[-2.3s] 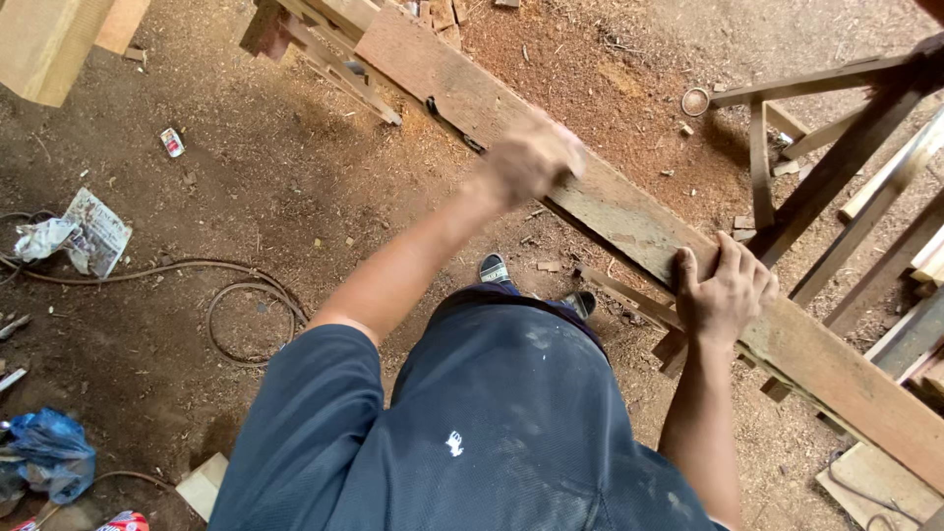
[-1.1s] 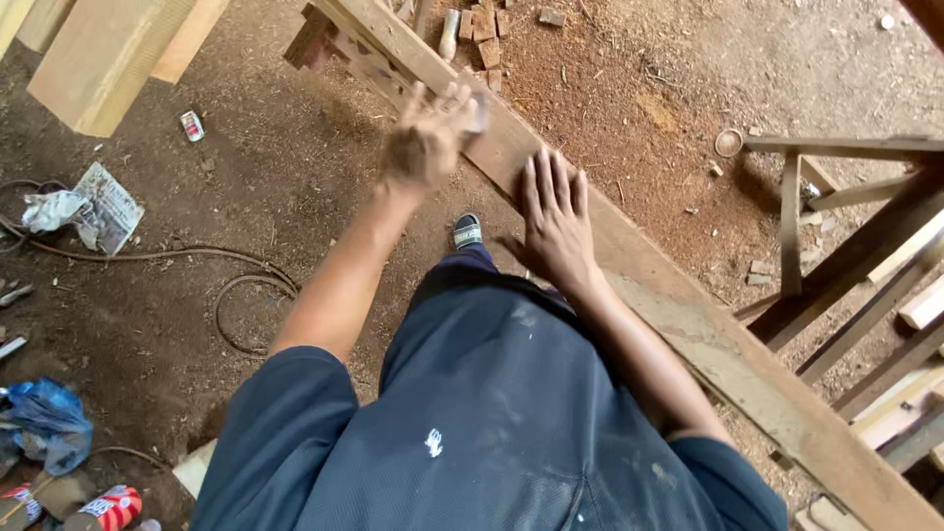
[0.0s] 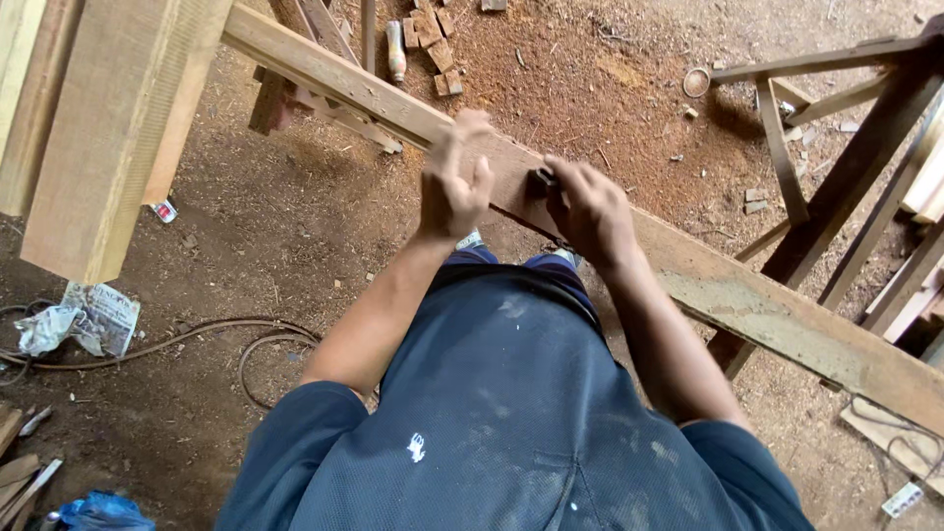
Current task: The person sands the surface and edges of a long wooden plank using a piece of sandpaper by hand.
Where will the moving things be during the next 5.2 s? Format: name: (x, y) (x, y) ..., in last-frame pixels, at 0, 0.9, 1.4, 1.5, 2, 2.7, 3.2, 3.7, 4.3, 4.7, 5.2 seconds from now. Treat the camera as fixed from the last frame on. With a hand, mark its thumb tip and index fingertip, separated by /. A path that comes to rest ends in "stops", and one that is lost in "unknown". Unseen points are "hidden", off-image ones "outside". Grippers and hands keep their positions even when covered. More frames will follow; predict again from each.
folded piece of sandpaper: (544, 180) (641, 227) (624, 246) (628, 248) (636, 239) (636, 247) (635, 244) (642, 250) (614, 206) (600, 204) (602, 212)
left hand: (486, 150)/(489, 114) (516, 189)/(504, 154) (544, 258)/(542, 189) (548, 263)/(546, 188) (534, 285)/(554, 191) (536, 279)/(557, 209) (541, 279)/(558, 213) (546, 233)/(554, 209) (531, 235)/(529, 193) (538, 261)/(537, 195) (540, 266)/(532, 205)
right hand: (548, 189)/(548, 160) (639, 231)/(650, 221) (624, 246)/(634, 240) (627, 242)/(642, 237) (633, 246)/(647, 241) (637, 250)/(644, 244) (634, 249)/(643, 243) (640, 250)/(644, 246) (617, 223)/(618, 202) (599, 212)/(612, 201) (596, 219)/(612, 206)

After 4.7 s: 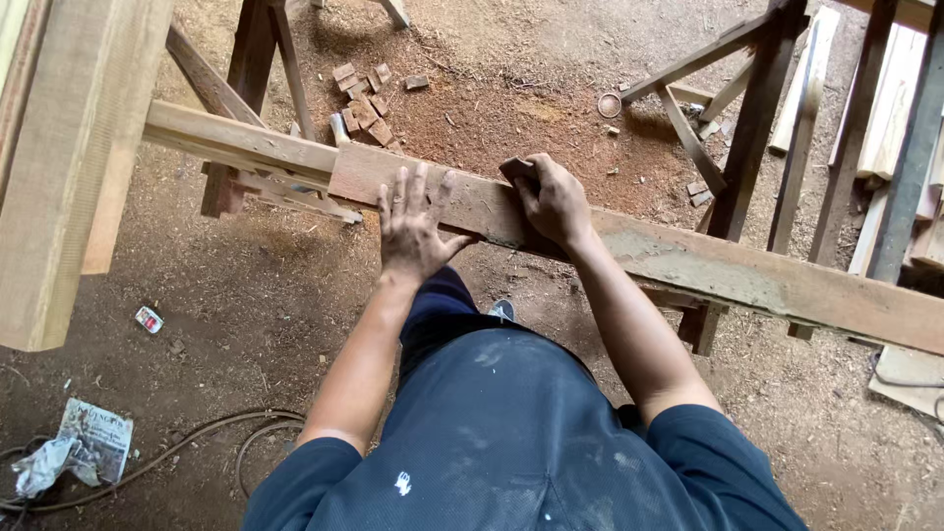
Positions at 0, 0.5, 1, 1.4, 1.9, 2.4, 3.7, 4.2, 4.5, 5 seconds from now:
folded piece of sandpaper: (518, 171) (516, 174) (512, 176) (512, 170) (512, 167) (512, 180) (392, 141) (396, 141) (300, 136) (432, 168)
left hand: (476, 243)/(451, 176) (476, 245)/(448, 185) (472, 247)/(442, 187) (467, 243)/(443, 181) (468, 236)/(428, 176) (469, 257)/(430, 188) (357, 171)/(282, 102) (367, 171)/(264, 104) (368, 187)/(291, 107) (356, 167)/(264, 96)
right hand: (518, 179)/(528, 166) (512, 182)/(525, 166) (507, 187)/(522, 174) (508, 174)/(525, 161) (510, 179)/(525, 163) (510, 187)/(523, 171) (391, 138)/(397, 136) (393, 139)/(395, 135) (316, 138)/(312, 132) (435, 169)/(432, 162)

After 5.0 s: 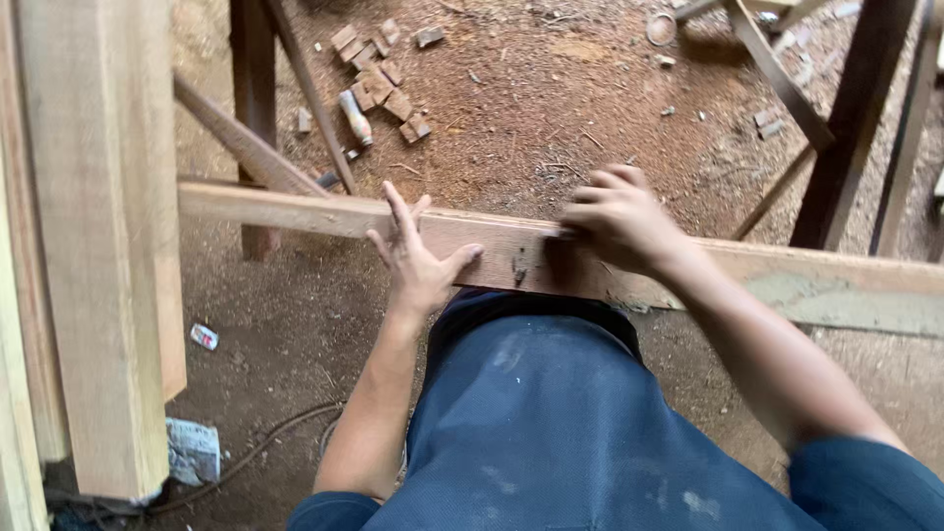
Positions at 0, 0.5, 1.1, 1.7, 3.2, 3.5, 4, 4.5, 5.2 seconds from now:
folded piece of sandpaper: (565, 235) (662, 255) (649, 261) (588, 238) (533, 235) (393, 209) (444, 212) (633, 260) (672, 253)
left hand: (488, 245)/(381, 181) (509, 245)/(449, 184) (561, 263)/(512, 201) (562, 256)/(489, 175) (481, 264)/(350, 216) (473, 261)/(336, 214) (475, 260)/(350, 206) (482, 268)/(389, 198) (613, 217)/(595, 198)
right hand: (569, 235)/(565, 227) (664, 261)/(663, 253) (659, 258)/(652, 251) (597, 233)/(597, 233) (509, 238)/(515, 225) (392, 217)/(392, 213) (443, 217)/(447, 210) (628, 269)/(630, 253) (680, 245)/(667, 241)

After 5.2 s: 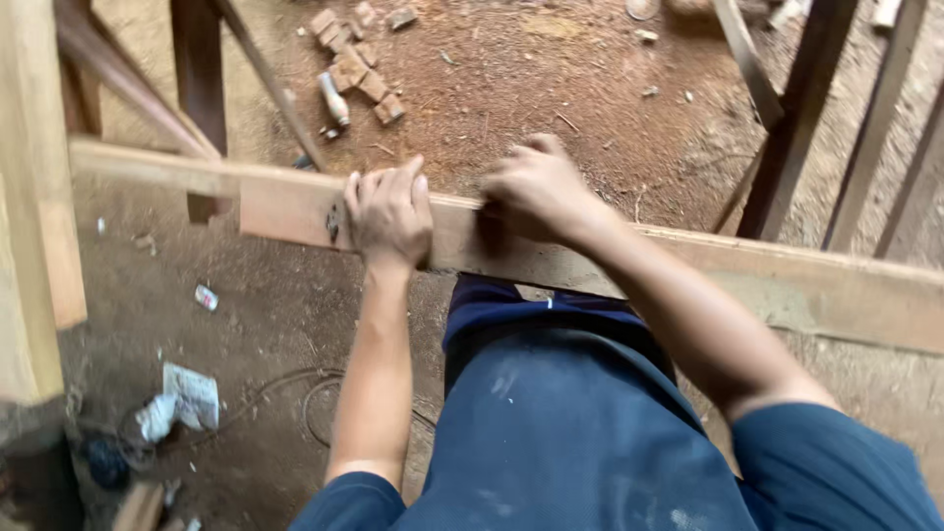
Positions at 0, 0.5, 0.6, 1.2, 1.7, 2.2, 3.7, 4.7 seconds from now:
folded piece of sandpaper: (493, 209) (608, 195) (578, 190) (681, 205) (702, 225) (605, 225) hidden (936, 393)
left hand: (421, 176)/(418, 160) (420, 156)/(416, 145) (413, 154)/(411, 145) (414, 150)/(415, 151) (421, 141)/(418, 146) (466, 164)/(434, 136) (633, 342)/(640, 248) (623, 346)/(641, 256)
right hand: (499, 200)/(487, 197) (602, 196)/(606, 180) (577, 191)/(593, 179) (679, 206)/(682, 198) (712, 224)/(702, 206) (630, 234)/(618, 220) (756, 337)/(840, 314) outside/(934, 388)

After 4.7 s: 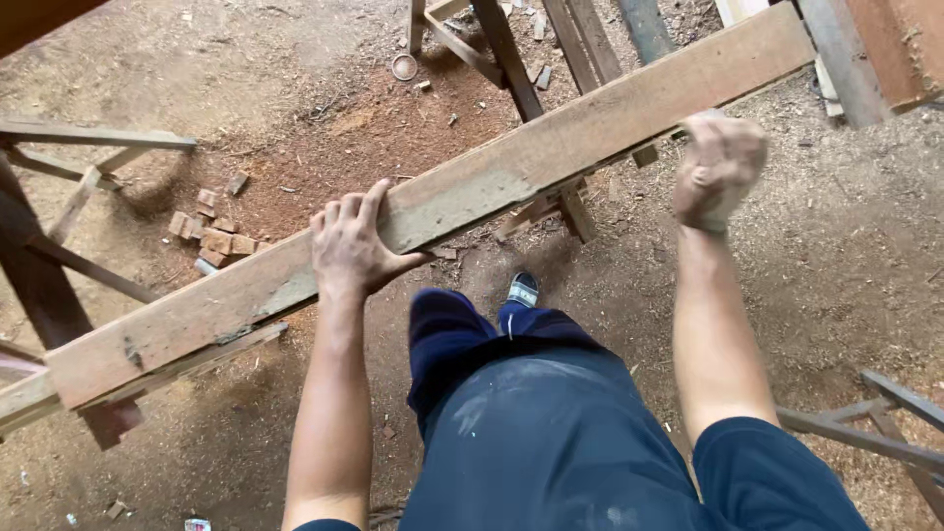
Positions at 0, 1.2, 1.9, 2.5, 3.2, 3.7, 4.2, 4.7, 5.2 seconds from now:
folded piece of sandpaper: (690, 127) (673, 119) (699, 128) (686, 95) (621, 124) (594, 154) (517, 190) (469, 191) (498, 147)
left hand: (433, 259)/(381, 175) (479, 229)/(424, 148) (481, 231)/(436, 143) (463, 218)/(410, 137) (461, 230)/(415, 147) (464, 233)/(416, 149) (464, 230)/(418, 149) (459, 229)/(425, 139) (383, 254)/(284, 221)
right hand: (699, 119)/(686, 124) (687, 118)/(677, 116) (719, 147)/(709, 145) (675, 106)/(659, 112) (613, 151)/(602, 149) (594, 157)/(582, 154) (509, 216)/(508, 199) (471, 217)/(455, 203) (454, 225)/(479, 143)

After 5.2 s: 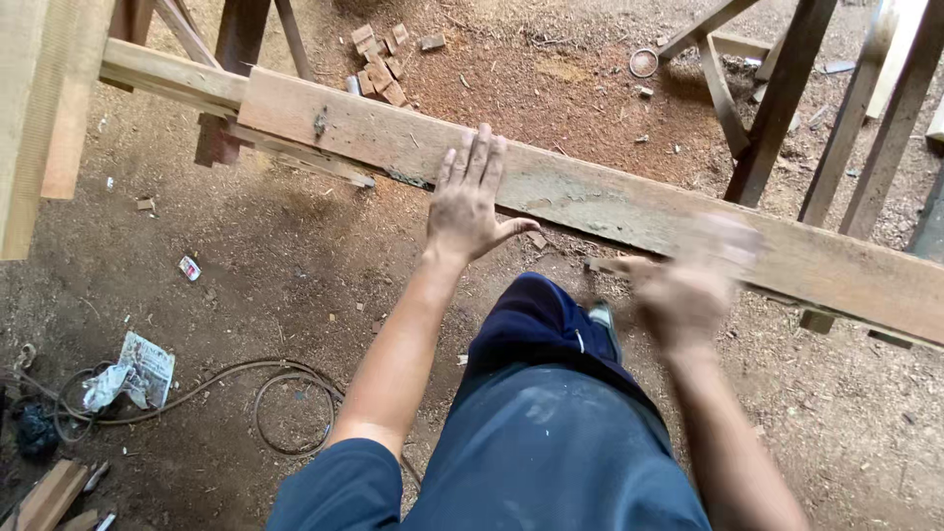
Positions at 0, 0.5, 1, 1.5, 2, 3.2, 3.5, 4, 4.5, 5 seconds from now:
folded piece of sandpaper: (723, 236) (835, 328) (694, 288) (629, 256) (646, 253) (598, 256) (576, 257) (499, 215) (469, 204) (454, 202)
left hand: (536, 228)/(496, 136) (487, 244)/(469, 144) (454, 227)/(457, 153) (445, 240)/(455, 147) (444, 240)/(450, 150) (435, 242)/(455, 153) stops
right hand: (626, 261)/(700, 217) (703, 311)/(812, 276) (619, 282)/(713, 259) (595, 265)/(639, 248) (637, 248)/(634, 260) (596, 250)/(596, 259) (577, 251)/(580, 258) (528, 221)/(518, 214) (512, 218)/(497, 202) (496, 206)/(487, 199)

